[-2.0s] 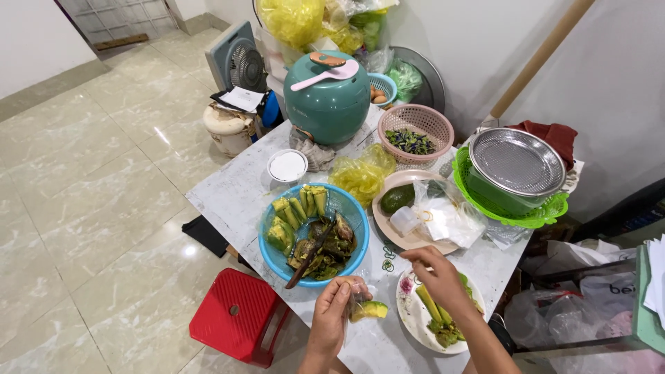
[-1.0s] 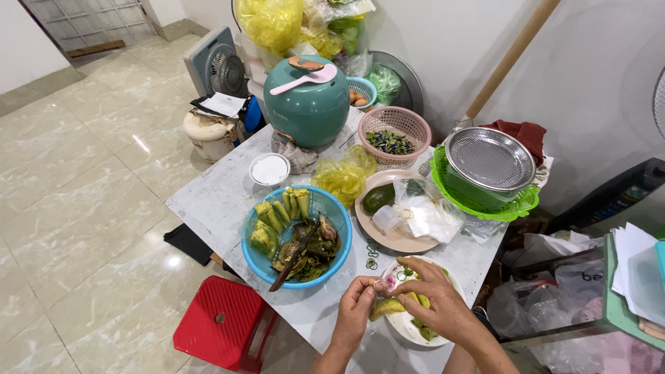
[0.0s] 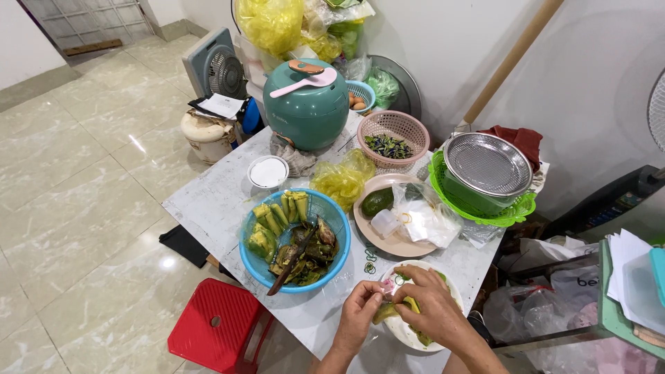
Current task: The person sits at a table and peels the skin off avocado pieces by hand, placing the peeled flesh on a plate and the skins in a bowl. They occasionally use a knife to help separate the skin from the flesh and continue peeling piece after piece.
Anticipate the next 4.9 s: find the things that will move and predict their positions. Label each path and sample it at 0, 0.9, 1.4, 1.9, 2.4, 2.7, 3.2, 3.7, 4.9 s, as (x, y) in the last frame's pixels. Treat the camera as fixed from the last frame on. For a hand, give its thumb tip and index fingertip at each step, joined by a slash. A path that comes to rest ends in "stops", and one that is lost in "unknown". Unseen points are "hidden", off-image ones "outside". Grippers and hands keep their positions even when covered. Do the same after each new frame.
clear plastic bag with avocado: (386, 308) (390, 305) (390, 308) (405, 296) (404, 299) (408, 291) (402, 295) (406, 318) (430, 312)
left hand: (378, 295)/(382, 293) (385, 297)/(386, 295) (386, 297)/(386, 295) (397, 282)/(400, 279) (400, 279)/(401, 275) (405, 274)/(405, 270) (401, 285)/(403, 282) (392, 302)/(397, 274) (380, 310)/(398, 300)
right hand: (399, 312)/(400, 302) (402, 315)/(400, 303) (405, 320)/(407, 309) (425, 301)/(429, 296) (430, 299)/(435, 297) (433, 298)/(437, 294) (420, 312)/(420, 297) (417, 320)/(417, 314) (445, 317)/(448, 310)

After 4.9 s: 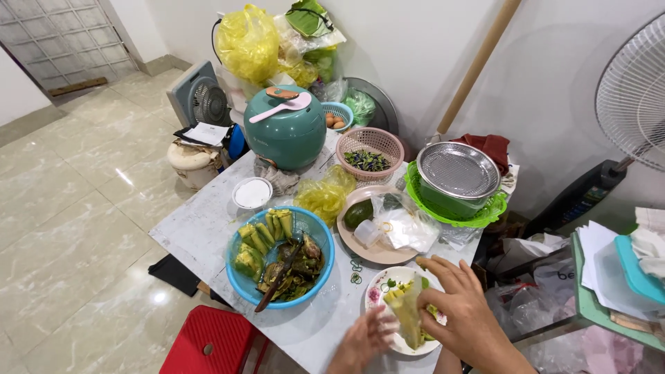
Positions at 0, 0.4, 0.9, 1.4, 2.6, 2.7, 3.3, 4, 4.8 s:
clear plastic bag with avocado: (407, 312) (401, 311) (398, 309) (392, 313) (354, 327) (356, 330) (343, 334) (341, 331) (350, 327)
yellow-green avocado slice: hidden hidden hidden hidden (390, 300) (390, 302) (380, 307) (395, 297) (413, 295)
left hand: (366, 318)/(384, 307) (372, 302)/(393, 281) (383, 288)/(393, 291) (381, 296)/(397, 290) (351, 305)/(360, 307) (349, 307)/(359, 302) (336, 312)/(340, 308) (325, 307)/(339, 311) (334, 302)/(349, 303)
right hand: (422, 315)/(424, 308) (432, 317)/(434, 312) (434, 318)/(421, 305) (424, 325)/(413, 305) (393, 304)/(389, 291) (395, 309)/(388, 299) (386, 320)/(374, 301) (390, 306)/(387, 291) (435, 288)/(431, 278)

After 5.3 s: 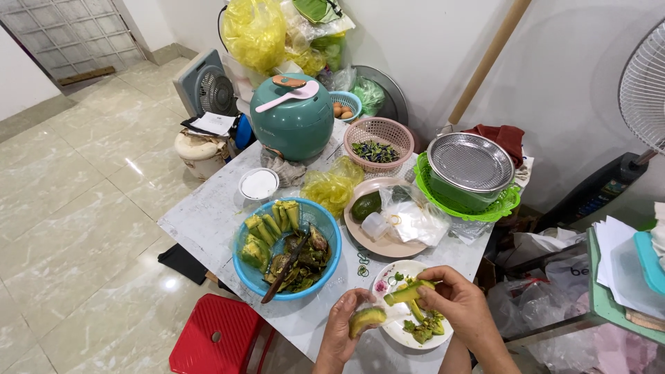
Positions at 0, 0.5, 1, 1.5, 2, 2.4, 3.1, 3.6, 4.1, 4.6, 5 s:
clear plastic bag with avocado: (367, 318) (378, 314) (381, 306) (383, 308) (374, 309) (360, 317) (359, 318) (359, 319) (355, 319) (351, 318) (343, 320)
yellow-green avocado slice: (408, 292) (391, 295) (384, 290) (385, 301) (376, 301) (362, 308) (360, 308) (360, 310) (356, 310) (351, 309) (343, 310)
green avocado slice: (416, 310) (416, 310) (416, 310) (416, 310) (416, 310) (416, 310) (416, 310) (416, 310) (402, 293) (388, 306) (377, 315)
left hand: (351, 294)/(366, 292) (367, 290)/(379, 285) (373, 292)/(379, 278) (371, 288)/(380, 288) (361, 288)/(373, 289) (346, 295)/(355, 295) (346, 295)/(356, 297) (346, 295)/(357, 298) (340, 297)/(352, 296) (332, 298)/(348, 294) (325, 300)/(339, 296)
right hand: (424, 290)/(421, 279) (412, 293)/(409, 283) (407, 300)/(405, 285) (408, 303)/(406, 283) (424, 300)/(418, 277) (430, 307)/(422, 296) (448, 322)/(436, 316) (465, 346)/(448, 323) (408, 308)/(407, 294) (382, 313)/(386, 297) (376, 330)/(377, 298)

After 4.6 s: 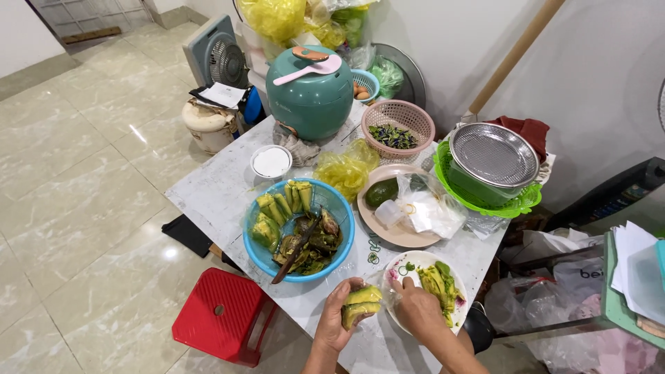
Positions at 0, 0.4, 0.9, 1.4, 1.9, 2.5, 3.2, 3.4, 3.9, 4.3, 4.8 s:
clear plastic bag with avocado: (362, 305) (353, 306) (355, 307) (358, 308) (361, 308) (380, 310) (393, 311) (396, 309) (400, 302) (415, 294) (417, 294)
yellow-green avocado slice: (363, 296) (354, 297) (356, 298) (359, 299) (362, 298) (382, 302) (396, 303) (400, 300) (406, 293) (413, 292) (414, 291)
green avocado slice: (401, 297) (390, 306) (389, 310) (411, 299) (435, 288) (433, 282) (420, 288) (416, 286) (419, 275) (425, 272) (420, 275)
left hand: (344, 284)/(360, 281) (337, 285)/(350, 283) (338, 287)/(352, 284) (342, 288)/(354, 285) (344, 287)/(358, 286) (363, 288)/(378, 287) (377, 286)/(394, 286) (382, 284)/(396, 282) (388, 283)/(396, 274) (395, 282)/(403, 272) (401, 283)/(410, 271)
right hand: (391, 302)/(396, 287) (385, 318)/(387, 287) (394, 326)/(390, 305) (402, 323)/(396, 313) (446, 284)/(443, 273) (455, 280)/(452, 268) (438, 288)/(435, 277) (436, 292)/(434, 276) (449, 290)/(446, 269) (469, 281)/(468, 255) (462, 284)/(461, 256)

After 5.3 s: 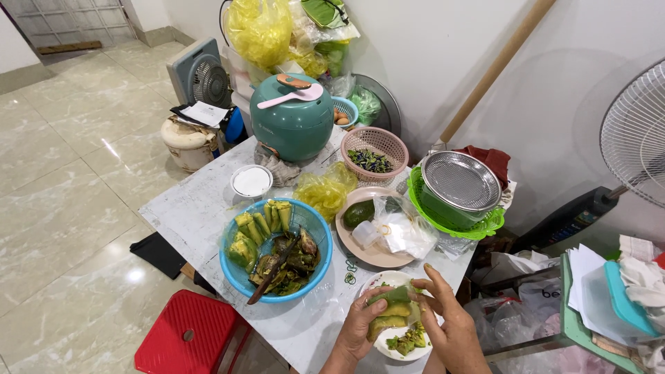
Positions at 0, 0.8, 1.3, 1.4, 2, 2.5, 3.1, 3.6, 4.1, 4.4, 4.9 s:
clear plastic bag with avocado: (393, 313) (394, 316) (396, 324) (396, 323) (399, 327) (403, 325) stops
green avocado slice: (392, 297) (390, 305) (394, 314) (394, 313) (398, 315) (399, 314) (401, 315) (397, 316) (405, 323) stops
left hand: (383, 301)/(391, 291) (369, 288)/(399, 293) (376, 301)/(399, 305) (374, 298)/(398, 304) (379, 294)/(408, 305) (377, 292)/(407, 304) (399, 322)/(406, 307) (404, 320)/(411, 309) (407, 321)/(416, 315) (396, 306)/(415, 316) (393, 301)/(415, 312)
right hand: (425, 305)/(428, 268) (424, 309)/(434, 264) (428, 316)/(430, 264) (426, 319)/(428, 263) (426, 329)/(420, 281) (445, 336)/(441, 285) (459, 325)/(470, 281) (439, 334)/(440, 291) (434, 328)/(437, 287) (442, 329)/(446, 286) (455, 322)/(461, 281)

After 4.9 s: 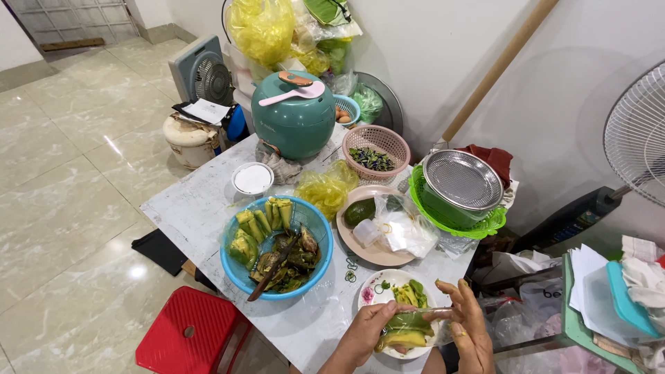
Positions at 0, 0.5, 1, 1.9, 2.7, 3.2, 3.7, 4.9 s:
clear plastic bag with avocado: (406, 329) (403, 329) (402, 331) (346, 335) (292, 329) (313, 325) (288, 328) (271, 334)
yellow-green avocado slice: hidden hidden hidden (347, 335) (326, 328) (313, 323) (288, 328) hidden
green avocado slice: (407, 322) (401, 320) (402, 323) (347, 324) (288, 318) (308, 313) (283, 319) (264, 326)
left hand: (394, 302)/(415, 312) (385, 300)/(408, 310) (387, 301)/(407, 313) (331, 314)/(349, 314) (275, 318)/(287, 317) (291, 317)/(307, 303) (269, 319)/(282, 310) (248, 327)/(263, 315)
right hand: (455, 323)/(462, 281) (467, 321)/(478, 278) (453, 324)/(460, 284) (435, 299)/(431, 259) (300, 264)/(295, 231) (382, 267)/(367, 248) (372, 260)/(361, 240) (321, 228)/(319, 214)

